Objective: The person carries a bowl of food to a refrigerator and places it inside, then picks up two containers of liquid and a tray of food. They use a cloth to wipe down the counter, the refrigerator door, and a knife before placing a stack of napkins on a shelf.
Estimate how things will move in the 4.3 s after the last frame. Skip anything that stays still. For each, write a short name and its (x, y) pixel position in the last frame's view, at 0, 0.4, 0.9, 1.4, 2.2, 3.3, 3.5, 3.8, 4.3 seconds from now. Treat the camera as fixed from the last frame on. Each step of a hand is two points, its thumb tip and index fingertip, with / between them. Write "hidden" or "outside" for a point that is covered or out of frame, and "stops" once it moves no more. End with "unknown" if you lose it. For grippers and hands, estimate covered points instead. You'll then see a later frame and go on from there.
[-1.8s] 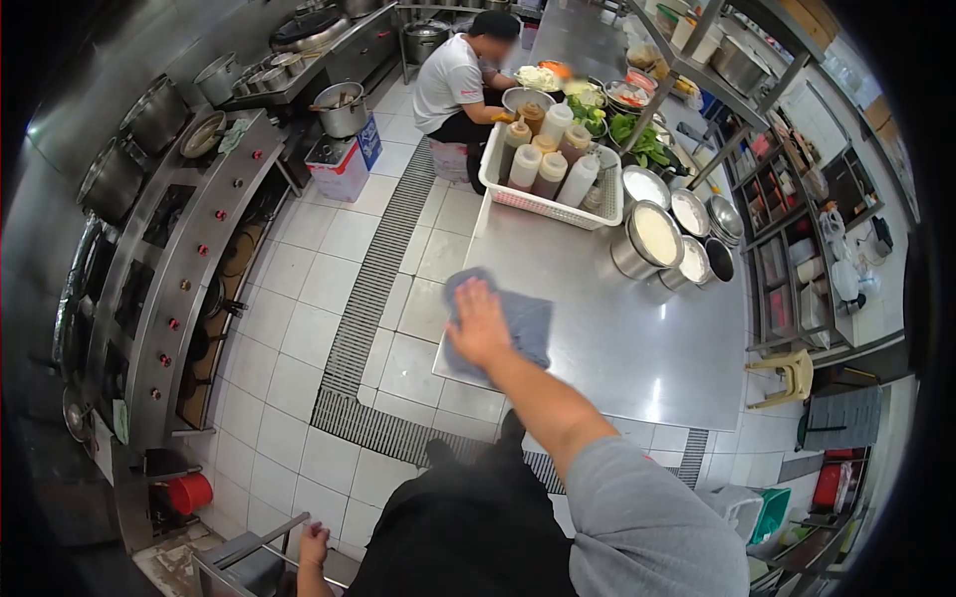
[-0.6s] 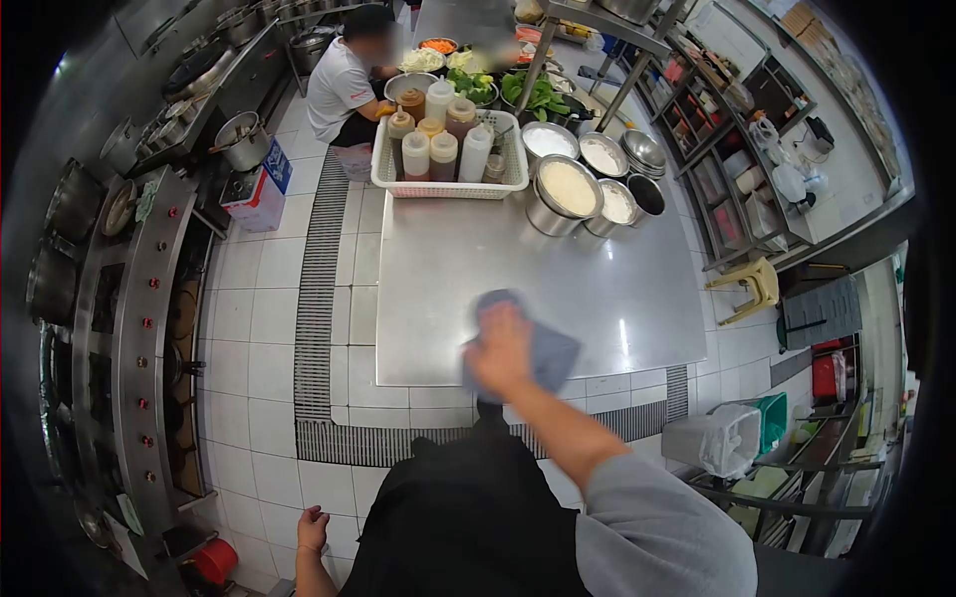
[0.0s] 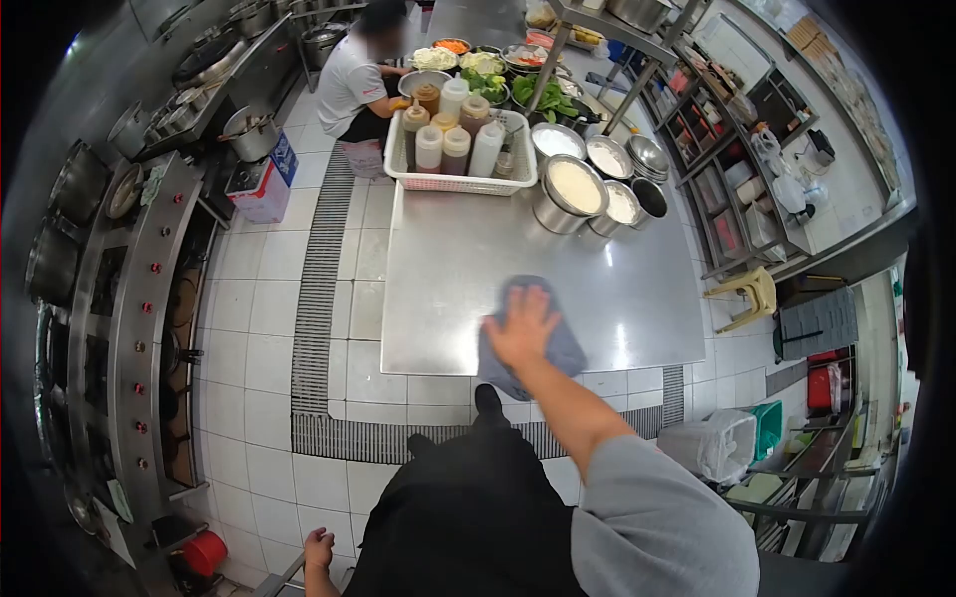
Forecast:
blue-grey cloth: (527, 337) (463, 334) (599, 284) (635, 278) (668, 219) (453, 347) (445, 343) (575, 345) (711, 344)
left hand: (331, 534)/(324, 528) (358, 524)/(349, 517) (390, 471)/(378, 463) (472, 463)/(456, 459) (482, 472)/(465, 468) (379, 560)/(372, 556) (408, 561)/(400, 558) (420, 527)/(408, 521) (657, 404)/(647, 387)
right hand: (481, 325)/(509, 290) (426, 360)/(432, 314) (595, 267)/(616, 251) (628, 274)/(628, 250) (663, 213)/(667, 194) (415, 381)/(389, 348) (416, 370)/(387, 353) (570, 366)/(552, 345) (712, 360)/(714, 339)

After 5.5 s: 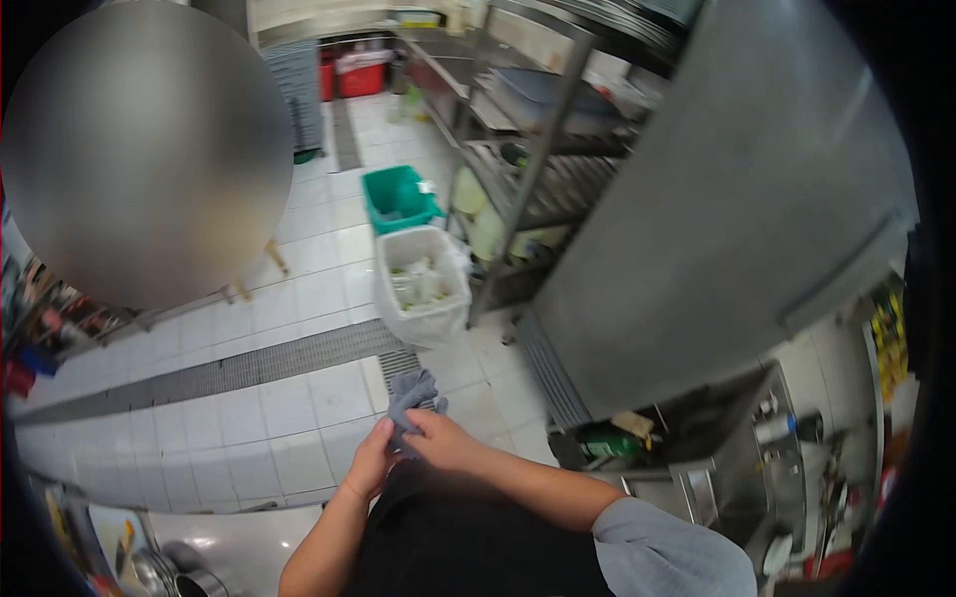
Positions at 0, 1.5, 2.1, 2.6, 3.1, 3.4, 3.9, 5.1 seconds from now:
blue-grey cloth: (412, 398) (639, 392) (637, 372) (679, 348) (888, 226) (849, 289) (677, 392) (574, 459)
left hand: (389, 423)/(402, 416) (660, 403)/(658, 391) (666, 382)/(664, 369) (700, 356)/(694, 339) unknown
right hand: (404, 439)/(401, 424) (723, 430)/(732, 415) (721, 429)/(728, 414) (724, 434)/(733, 417) (729, 436)/(737, 420) (733, 435)/(739, 420) (733, 433)/(741, 419) (609, 451)/(603, 438)

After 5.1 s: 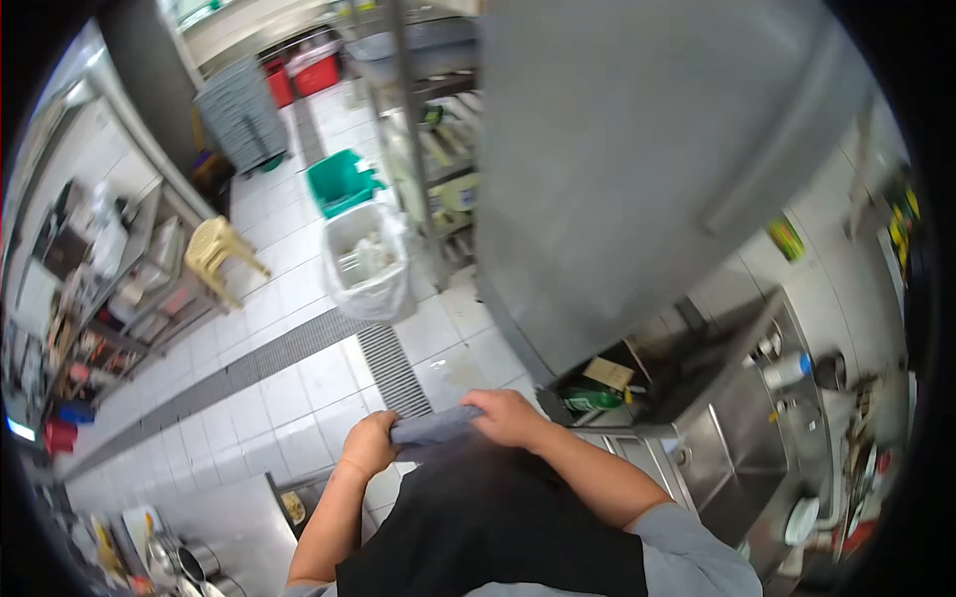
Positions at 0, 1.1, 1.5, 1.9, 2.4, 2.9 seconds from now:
blue-grey cloth: (435, 428) (170, 358) (128, 425) (109, 437) (102, 423) (133, 443)
left hand: (403, 443)/(398, 423) (182, 407)/(178, 407) (142, 490)/(143, 499) (127, 485)/(122, 486) (113, 419)/(112, 416) (138, 459)/(144, 458)
right hand: (471, 421)/(465, 405) (175, 300)/(177, 307) (110, 371)/(109, 370) (98, 388)/(95, 390) (93, 419)/(95, 416) (123, 438)/(126, 447)

